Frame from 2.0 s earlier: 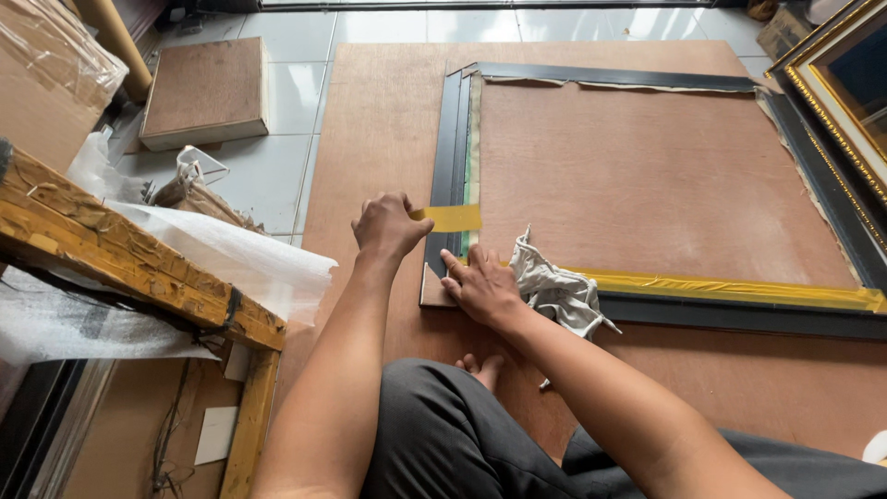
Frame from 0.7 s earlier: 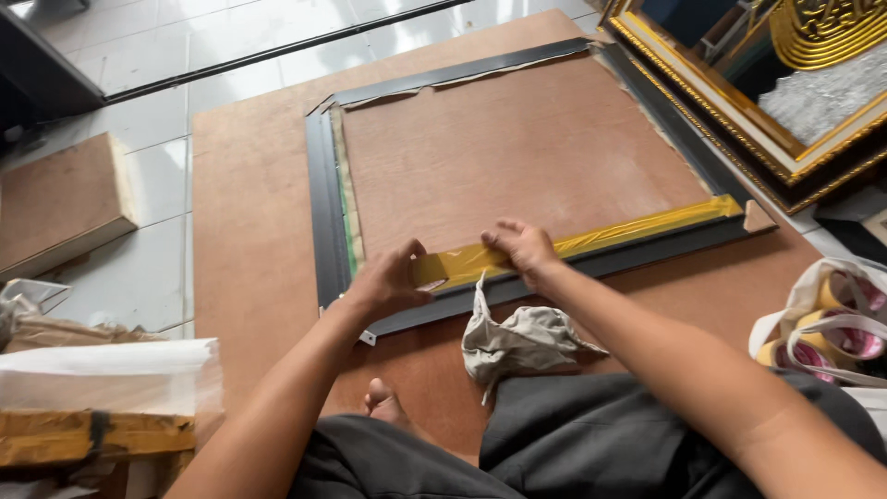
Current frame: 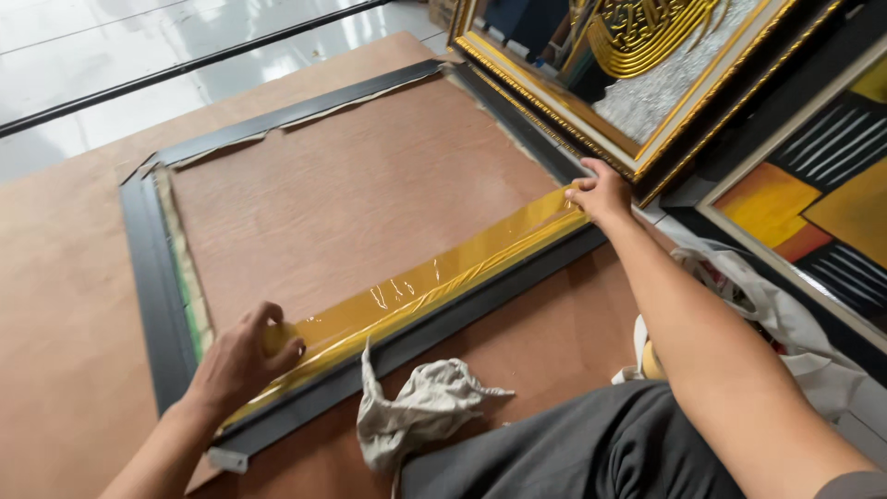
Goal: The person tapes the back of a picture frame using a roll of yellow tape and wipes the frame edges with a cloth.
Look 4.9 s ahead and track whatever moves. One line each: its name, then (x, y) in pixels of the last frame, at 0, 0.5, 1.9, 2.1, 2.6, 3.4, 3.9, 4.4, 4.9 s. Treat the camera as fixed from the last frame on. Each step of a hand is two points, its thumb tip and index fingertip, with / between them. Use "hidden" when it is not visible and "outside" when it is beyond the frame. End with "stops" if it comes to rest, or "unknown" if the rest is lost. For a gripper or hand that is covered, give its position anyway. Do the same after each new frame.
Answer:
roll of yellow tape: (277, 344) (316, 327) (333, 324) (333, 324) (348, 327) (348, 333) (353, 335) (356, 333) (358, 329)
crumpled whitish cloth: (420, 406) (420, 406) (420, 406) (420, 406) (400, 415) (469, 276) (440, 304) (605, 212) (556, 227)
left hand: (301, 346)/(280, 326) (343, 335)/(326, 321) (361, 324)/(340, 311) (359, 328)/(338, 311) (361, 329)/(344, 311) (360, 337)/(344, 318) (365, 340)/(348, 319) (367, 336)/(350, 314) (370, 332)/(353, 311)
right hand: (567, 193)/(580, 162) (583, 193)/(598, 178) (607, 197)/(589, 195) (590, 194)/(588, 193) (416, 415)/(392, 407) (498, 301)/(476, 277) (468, 335)/(435, 291) (602, 231)/(601, 191) (555, 261)/(546, 223)

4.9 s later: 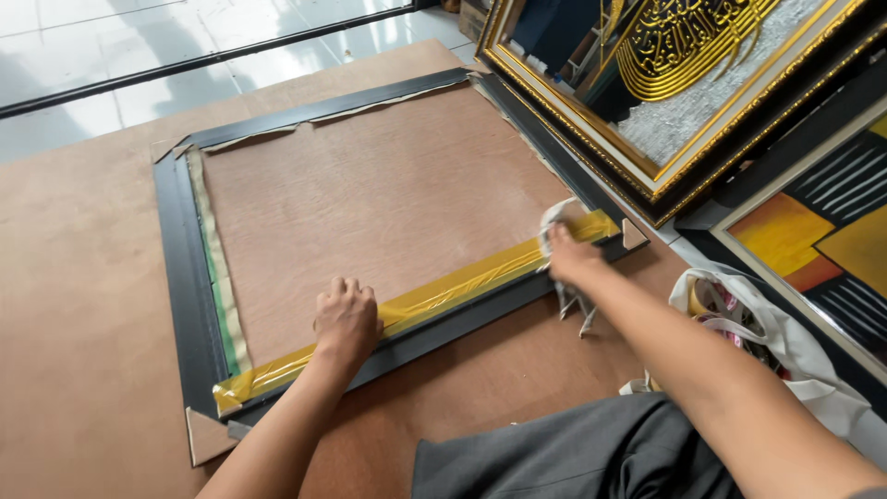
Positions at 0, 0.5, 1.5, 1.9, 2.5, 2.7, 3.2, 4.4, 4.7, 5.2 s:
roll of yellow tape: (366, 319) (364, 318) (170, 408) (157, 415) (186, 386) (148, 396) (182, 394) (154, 390) (149, 395) (165, 382)
crumpled whitish cloth: (561, 238) (405, 299) (380, 322) (379, 328) (281, 380) (200, 409) (239, 388) (212, 389) (309, 336) (331, 365)
left hand: (377, 323)/(363, 301) (377, 319)/(362, 297) (149, 422)/(163, 375) (183, 400)/(163, 386) (210, 402)/(195, 369) (212, 400)/(193, 365) (204, 380)/(159, 355) (176, 387)/(121, 376) (173, 383)/(113, 354) (190, 389)/(143, 369)
right hand: (558, 270)/(552, 234) (433, 318)/(414, 297) (406, 351)/(377, 317) (408, 354)/(377, 320) (325, 399)/(286, 369) (252, 425)/(216, 392) (295, 396)/(256, 372) (258, 391)/(239, 369) (330, 338)/(330, 310) (227, 441)/(245, 424)

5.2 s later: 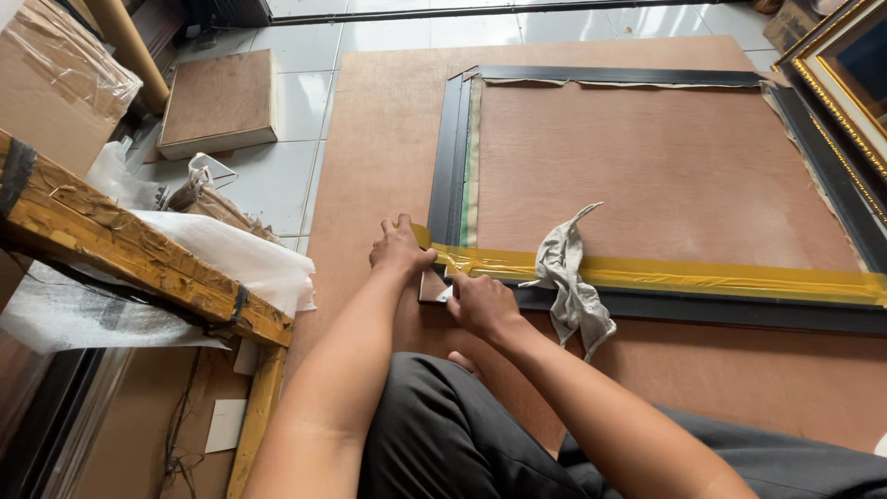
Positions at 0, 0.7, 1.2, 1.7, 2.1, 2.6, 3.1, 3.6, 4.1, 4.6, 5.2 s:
roll of yellow tape: (416, 240) (420, 240) (429, 232) (427, 232) (432, 233) (429, 233) (431, 232) (435, 232) (420, 221) (414, 226) (412, 229)
crumpled whitish cloth: (570, 281) (570, 281) (570, 281) (570, 281) (570, 281) (570, 281) (570, 281) (570, 281) (570, 281) (562, 258) (468, 294)
small metal cutter blade: (445, 294) (447, 272) (474, 242) (464, 258) (461, 252) (461, 249) (457, 253) (458, 251) (457, 265) (497, 285) (550, 311)
left hand: (430, 253)/(405, 224) (434, 253)/(407, 215) (444, 245)/(417, 216) (445, 248)/(418, 213) (448, 250)/(422, 217) (446, 250)/(420, 219) (448, 248)/(421, 216) (452, 250)/(424, 217) (438, 235)/(405, 210) (434, 232)/(409, 225) (434, 236)/(406, 230)
right hand: (447, 300)/(458, 296) (459, 292)/(460, 283) (479, 243)/(476, 238) (466, 258)/(477, 246) (463, 253)/(466, 247) (460, 254)/(469, 245) (460, 255)/(463, 250) (459, 259)/(461, 249) (453, 272)/(455, 268) (558, 255)/(556, 253) (462, 283)/(461, 282)

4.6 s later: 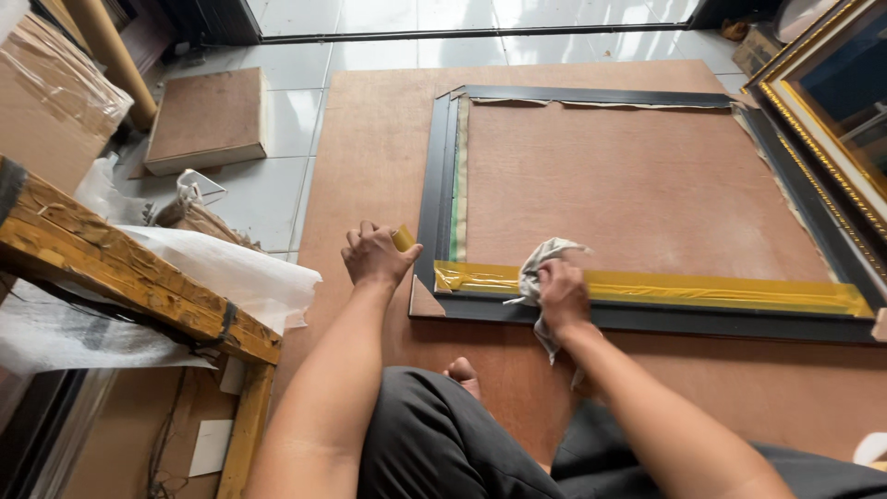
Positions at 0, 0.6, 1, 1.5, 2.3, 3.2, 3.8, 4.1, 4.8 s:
roll of yellow tape: (399, 243) (396, 246) (487, 265) (549, 272) (555, 282) (566, 305) (559, 311) (581, 300) (564, 285)
crumpled whitish cloth: (546, 274) (453, 311) (568, 384) stops
small metal cutter blade: (484, 303) (538, 329) (577, 347) (624, 350) stops
left hand: (419, 249)/(394, 241) (419, 252)/(391, 246) (500, 286)/(481, 258) (580, 287)/(555, 278) (582, 300)/(561, 284) (587, 329)/(569, 309) (585, 338)/(563, 323) (586, 323)/(580, 310) (572, 321)/(563, 301)
right hand: (543, 270)/(541, 268) (448, 299)/(447, 298) (574, 339)/(578, 344) (604, 301)/(593, 318) (622, 293)/(608, 304) (583, 297)/(579, 298) (574, 305)/(574, 303) (590, 288)/(583, 281) (581, 308)/(596, 266)

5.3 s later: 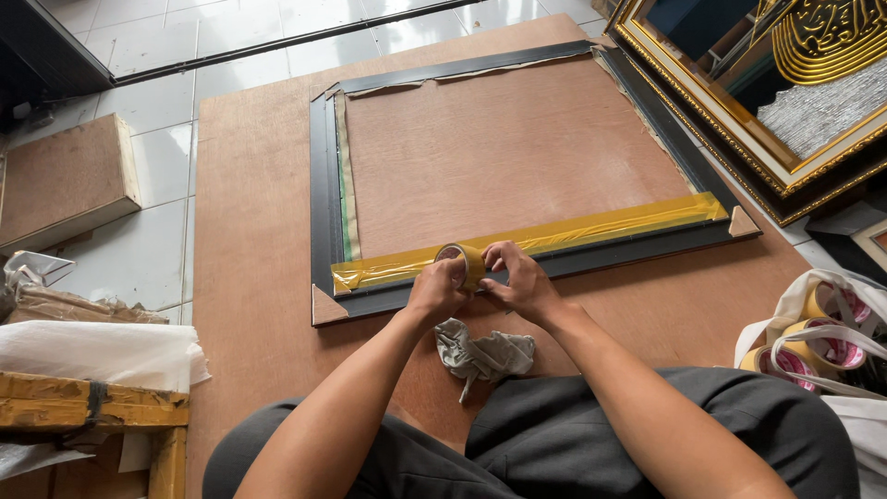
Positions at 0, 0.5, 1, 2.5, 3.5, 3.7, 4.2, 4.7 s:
roll of yellow tape: (460, 266) (424, 251) (459, 262) (462, 258) (590, 245) (598, 240) (608, 236) (599, 237)
left hand: (467, 292)/(468, 283) (445, 271)/(438, 262) (473, 291)/(463, 278) (465, 282)/(461, 275) (598, 257)/(601, 235) (605, 255)/(607, 235) (610, 248)/(611, 232) (602, 247)/(601, 229)
right hand: (482, 281)/(487, 263) (444, 334)/(442, 327) (478, 285)/(485, 266) (494, 257)/(496, 244) (752, 213)/(758, 220) (744, 214)/(747, 220) (754, 208)/(754, 216) (748, 212)/(750, 221)

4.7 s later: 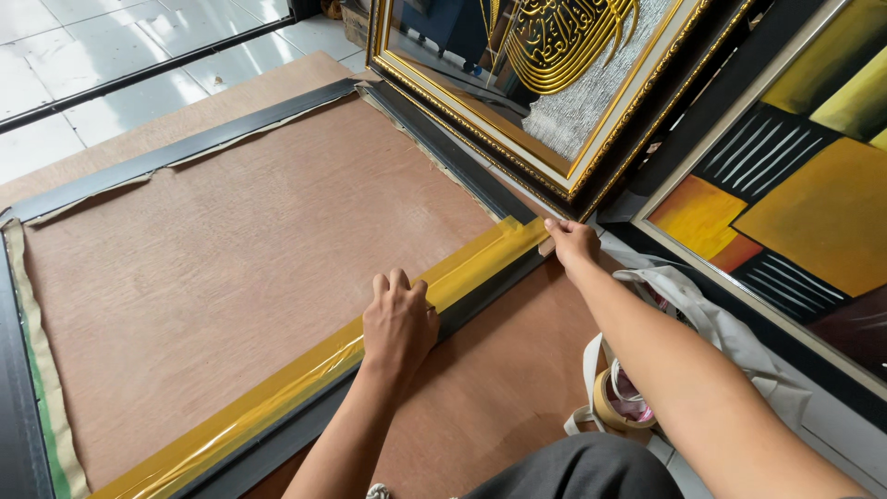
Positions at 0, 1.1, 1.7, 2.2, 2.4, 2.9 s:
roll of yellow tape: (420, 308) (422, 303) (411, 327) (414, 330) (415, 325) (418, 319)
crumpled whitish cloth: (377, 492) (377, 492) (377, 492) (378, 491) (424, 388) (505, 262)
left hand: (427, 318)/(418, 298) (425, 315)/(420, 299) (418, 341)/(411, 283) (418, 358)/(412, 305) (420, 352)/(415, 300) (427, 327)/(418, 294)
right hand: (546, 221)/(552, 226) (565, 232)/(562, 232) (433, 432)/(433, 425) (384, 492)/(362, 477) (448, 387)/(441, 363) (493, 264)/(503, 240)

